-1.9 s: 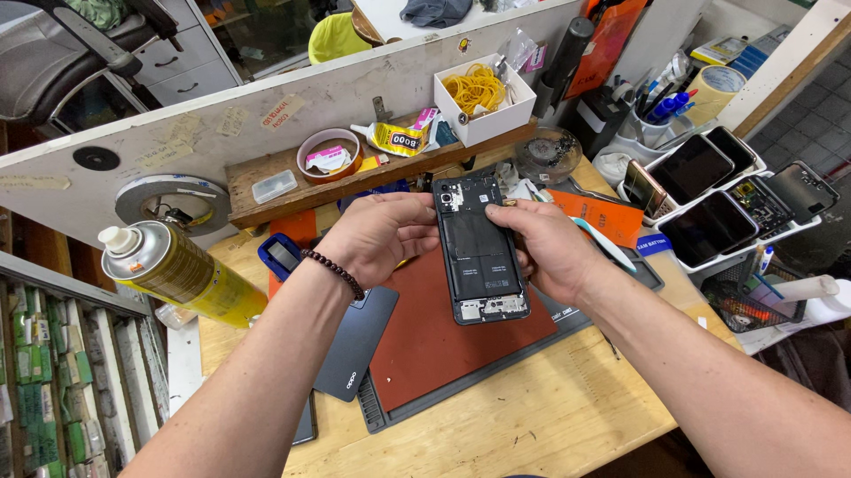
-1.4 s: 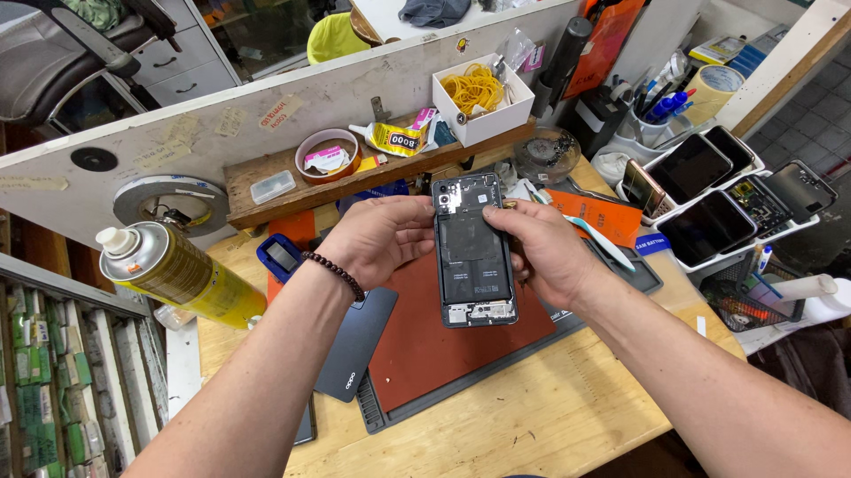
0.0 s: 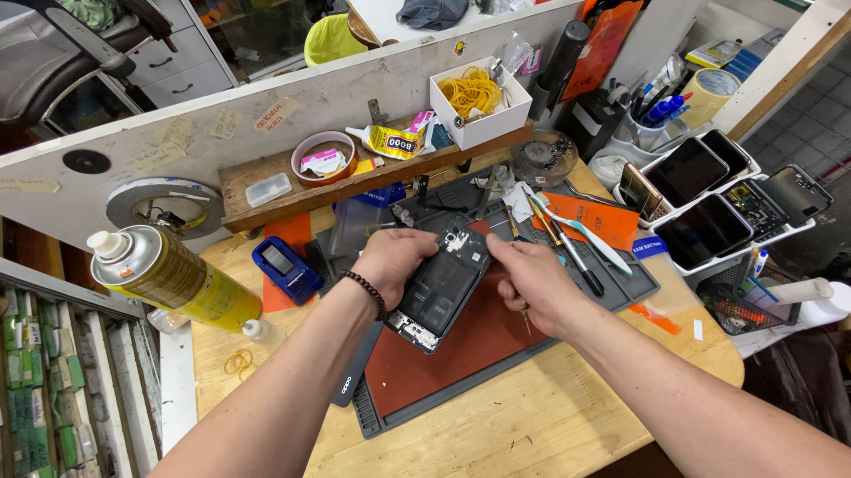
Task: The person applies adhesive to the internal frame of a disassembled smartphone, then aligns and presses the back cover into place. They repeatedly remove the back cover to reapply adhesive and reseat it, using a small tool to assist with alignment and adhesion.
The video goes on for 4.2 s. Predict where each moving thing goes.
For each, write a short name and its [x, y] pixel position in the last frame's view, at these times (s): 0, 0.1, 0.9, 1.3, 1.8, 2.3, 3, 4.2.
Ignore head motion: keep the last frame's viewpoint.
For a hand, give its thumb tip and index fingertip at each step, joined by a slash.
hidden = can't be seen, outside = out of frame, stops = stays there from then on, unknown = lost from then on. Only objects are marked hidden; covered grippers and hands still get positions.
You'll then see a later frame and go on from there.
opened black smartphone: [440, 288] [444, 301] [445, 317] stops
gold precision screwdriver: [520, 295] [529, 286] [489, 237] [475, 246] stops
left hand: [435, 245]/[442, 240] [442, 265]/[446, 258] [440, 279]/[437, 278] [439, 283]/[437, 283] [434, 279]/[424, 282] [429, 278]/[426, 280] [435, 285]/[433, 284] [438, 287]/[436, 284]
right hand: [493, 238]/[488, 260] [516, 241]/[505, 260] [488, 234]/[485, 235] [468, 247]/[469, 247] [466, 246]/[467, 247] [464, 254]/[467, 252] [467, 249]/[467, 249] [469, 246]/[469, 247]

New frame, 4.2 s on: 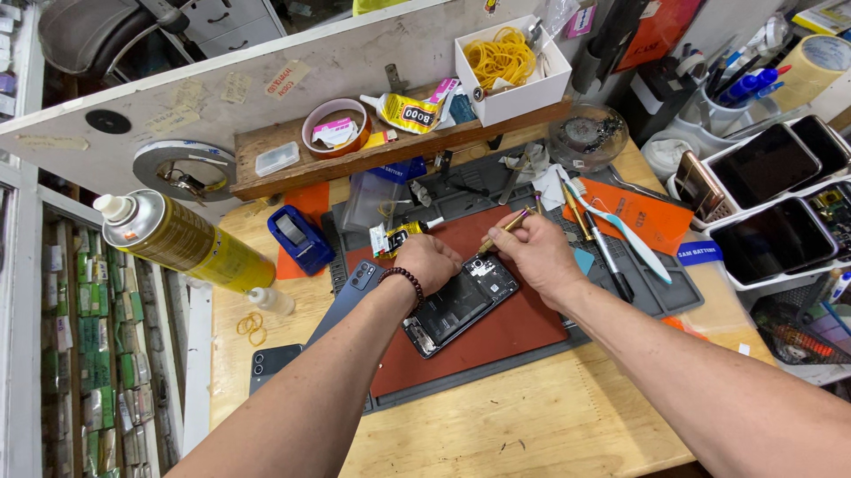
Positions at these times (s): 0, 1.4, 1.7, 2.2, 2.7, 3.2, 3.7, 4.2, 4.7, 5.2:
opened black smartphone: [460, 304] [459, 303] [459, 302] [460, 302] [468, 291] [490, 266] [493, 246] [495, 245] [495, 256] [487, 282]
gold precision screwdriver: [503, 231] [512, 221] [513, 221] [523, 226] [556, 260] [550, 246] [559, 222] [557, 214] [557, 222] [540, 256]
left hand: [459, 268]/[458, 265] [465, 263]/[458, 266] [460, 264]/[454, 266] [457, 262]/[452, 263] [481, 327]/[449, 284] [502, 255]/[464, 240] [461, 220]/[472, 216] [461, 219]/[470, 218] [462, 214]/[471, 227] [463, 242]/[470, 250]
right hand: [493, 230]/[494, 230] [514, 214]/[512, 220] [513, 213]/[510, 219] [525, 216]/[524, 223] [554, 248]/[551, 251] [522, 243]/[528, 253] [534, 212]/[530, 220] [536, 205]/[531, 220] [532, 216]/[527, 231] [516, 252]/[512, 263]

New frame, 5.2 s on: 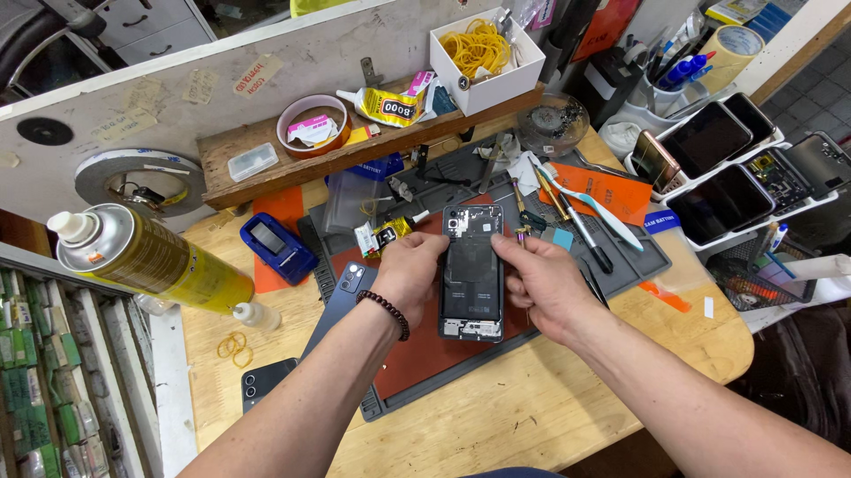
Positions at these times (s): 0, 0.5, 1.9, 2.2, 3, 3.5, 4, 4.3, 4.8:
gold precision screwdriver: [521, 240] [518, 241] [536, 234] [535, 236] [539, 233] [544, 235] [538, 273] stops

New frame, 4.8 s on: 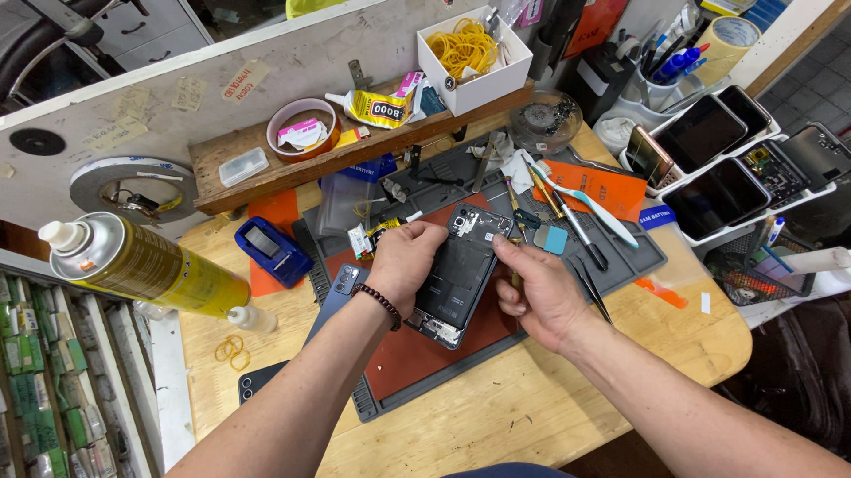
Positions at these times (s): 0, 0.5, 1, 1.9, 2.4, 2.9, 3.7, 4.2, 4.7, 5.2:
opened black smartphone: [457, 275] [449, 290] stops
gold precision screwdriver: [515, 276] [517, 264] [520, 238] stops
left hand: [444, 231]/[452, 238] [437, 249]/[438, 258] [447, 254]/[445, 252] [444, 256]/[443, 254] [448, 255]/[447, 252] [447, 257]/[445, 253] [445, 265]/[447, 255] stops
right hand: [503, 238]/[500, 260] [502, 252]/[509, 236] [526, 216]/[533, 204] [455, 240]/[456, 243] [456, 241]/[456, 243] [454, 242]/[456, 243] stops

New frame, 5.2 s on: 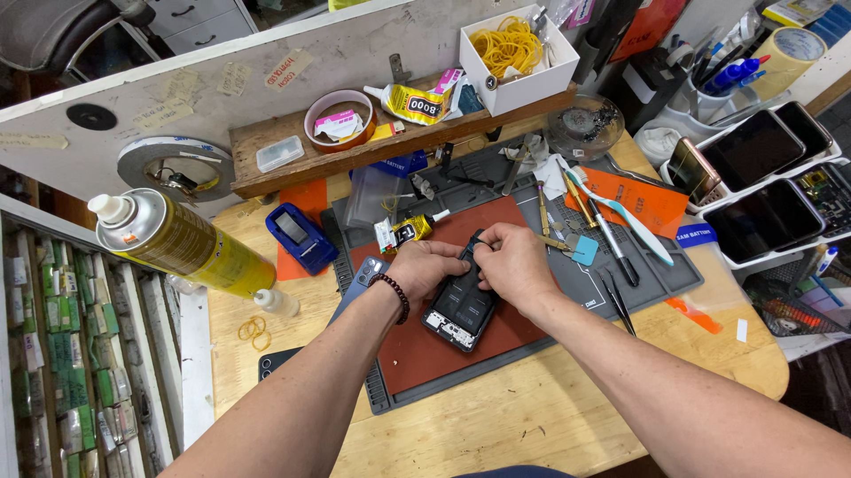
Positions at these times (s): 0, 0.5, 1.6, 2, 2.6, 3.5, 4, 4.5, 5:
opened black smartphone: [468, 295] [469, 297] [466, 294] [467, 294] [474, 290] [492, 259] stops
left hand: [466, 266]/[470, 257] [466, 267]/[469, 257] [466, 265]/[470, 256] [466, 265]/[470, 256] [468, 267]/[467, 257] [467, 224]/[471, 226] [461, 226]/[470, 233] [460, 220]/[469, 231] [459, 218]/[470, 226]
right hand: [476, 248]/[474, 247] [475, 250]/[473, 250] [478, 246]/[478, 248] [477, 248]/[477, 247] [532, 222]/[542, 210] [499, 247]/[493, 243] [501, 248]/[493, 247] [500, 247]/[492, 243] [502, 240]/[491, 246]

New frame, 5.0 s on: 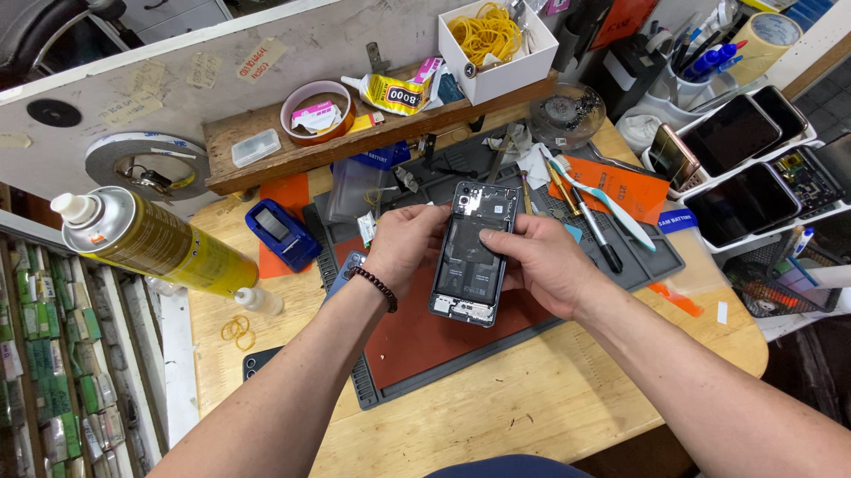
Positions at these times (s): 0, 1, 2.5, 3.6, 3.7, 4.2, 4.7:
opened black smartphone: [475, 254] [459, 281] [470, 276] stops
left hand: [444, 210]/[456, 218] [448, 239]/[452, 247] [448, 246]/[450, 244] stops
right hand: [487, 231]/[477, 237] [524, 220]/[546, 213] [459, 241]/[462, 246] stops

